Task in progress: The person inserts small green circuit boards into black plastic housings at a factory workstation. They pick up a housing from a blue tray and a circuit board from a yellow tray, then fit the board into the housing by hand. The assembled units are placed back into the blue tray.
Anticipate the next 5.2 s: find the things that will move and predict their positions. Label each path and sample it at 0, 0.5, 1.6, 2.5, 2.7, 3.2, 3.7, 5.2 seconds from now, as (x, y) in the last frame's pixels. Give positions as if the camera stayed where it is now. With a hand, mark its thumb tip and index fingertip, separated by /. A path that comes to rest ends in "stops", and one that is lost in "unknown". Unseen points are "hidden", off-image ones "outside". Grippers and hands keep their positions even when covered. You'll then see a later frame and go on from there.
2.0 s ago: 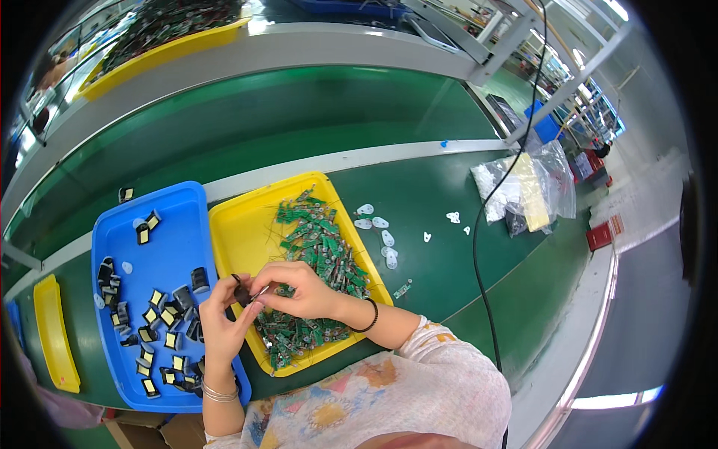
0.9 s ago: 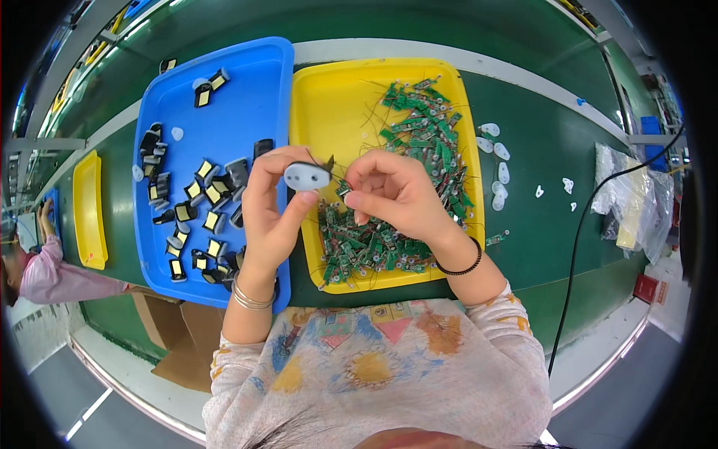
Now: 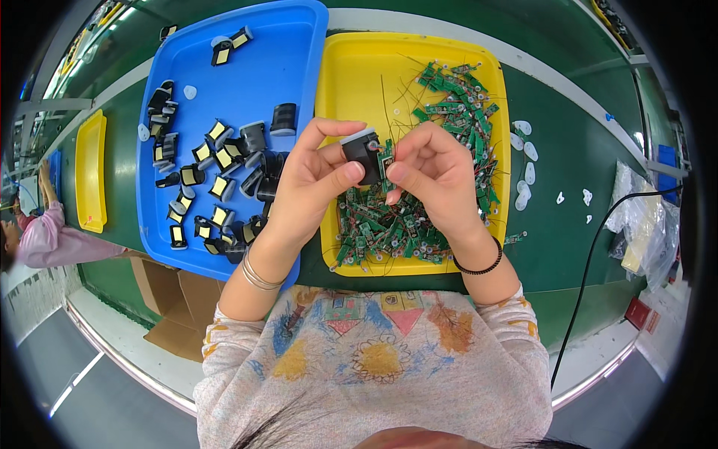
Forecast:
black plastic housing with grey cap: (362, 157) (362, 154) (355, 150) (263, 71) outside outside stops
black plastic housing with grey cap: (284, 119) (284, 119) (284, 119) (284, 119) (284, 119) (279, 111) (342, 138) (370, 133)
left hand: (361, 167)/(357, 127) (367, 172)/(351, 129) (353, 172)/(357, 132) (325, 142)/(308, 98) (288, 123)/(270, 86) (278, 126)/(270, 114) (337, 161)/(325, 119) (366, 161)/(362, 129)
right hand: (388, 171)/(398, 158) (389, 172)/(398, 162) (368, 180)/(380, 175) (370, 112)/(365, 97) (398, 13)/(395, 6) (417, 46)/(414, 36) (435, 107)/(447, 101) (391, 154)/(396, 140)

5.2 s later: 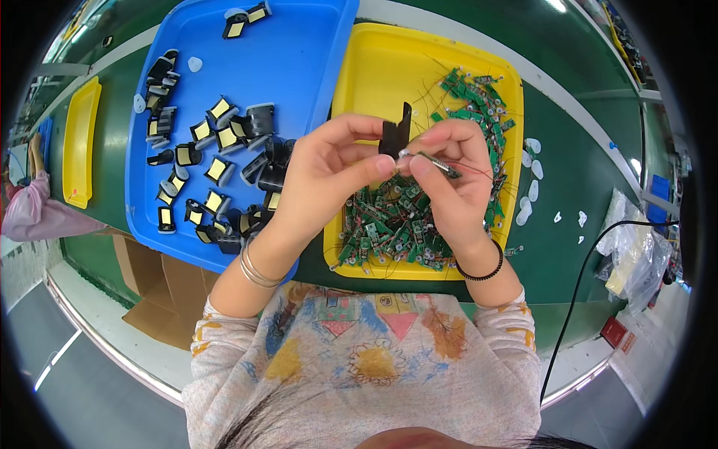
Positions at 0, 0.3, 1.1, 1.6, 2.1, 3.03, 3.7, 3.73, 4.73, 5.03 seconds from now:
black plastic housing with grey cap: (395, 134) (390, 129) (394, 132) (397, 130) (380, 141) (383, 144) (370, 151) (369, 152) (353, 160) (346, 149)
small green circuit board with wires: (435, 164) (429, 160) (430, 166) (426, 166) (415, 165) (416, 178) (396, 166) (397, 165) (393, 177) (398, 171)
left hand: (389, 163)/(386, 127) (387, 164)/(382, 125) (391, 166)/(386, 132) (388, 168)/(386, 139) (387, 173)/(380, 128) (390, 182)/(379, 123) (377, 185)/(371, 127) (374, 185)/(369, 126) (365, 189)/(348, 145) (360, 177)/(345, 135)
right hand: (417, 159)/(425, 145) (406, 165)/(416, 149) (401, 164)/(411, 155) (402, 170)/(413, 154) (398, 169)/(403, 155) (398, 181)/(411, 168) (392, 175)/(394, 160) (388, 175)/(391, 160) (374, 198)/(381, 169) (402, 178)/(410, 135)

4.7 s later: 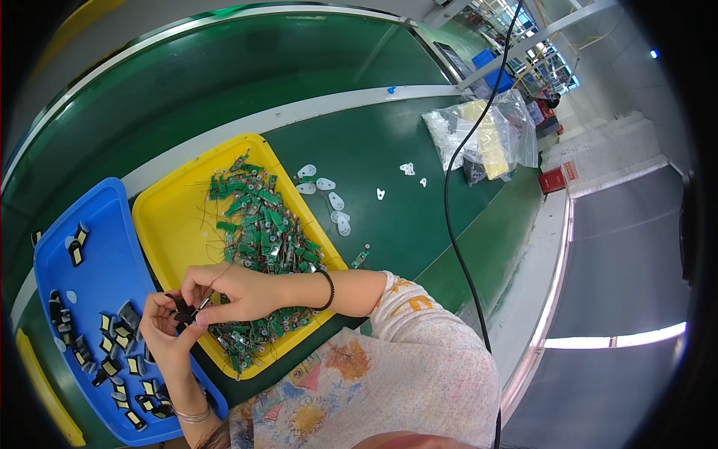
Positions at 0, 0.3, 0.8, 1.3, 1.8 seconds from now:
black plastic housing with grey cap: (183, 309) (176, 304) (168, 293) (169, 298) (190, 292)
small green circuit board with wires: (204, 303) (198, 300) (187, 295) (192, 301) (204, 290)
left hand: (202, 321)/(174, 301) (196, 315)/(170, 296) (181, 301)/(165, 287) (163, 305)/(140, 279) (189, 300)/(175, 273)
right hand: (204, 325)/(194, 304) (202, 303)/(188, 272) (199, 297)/(190, 285) (203, 310)/(199, 301) (207, 290)/(203, 279)

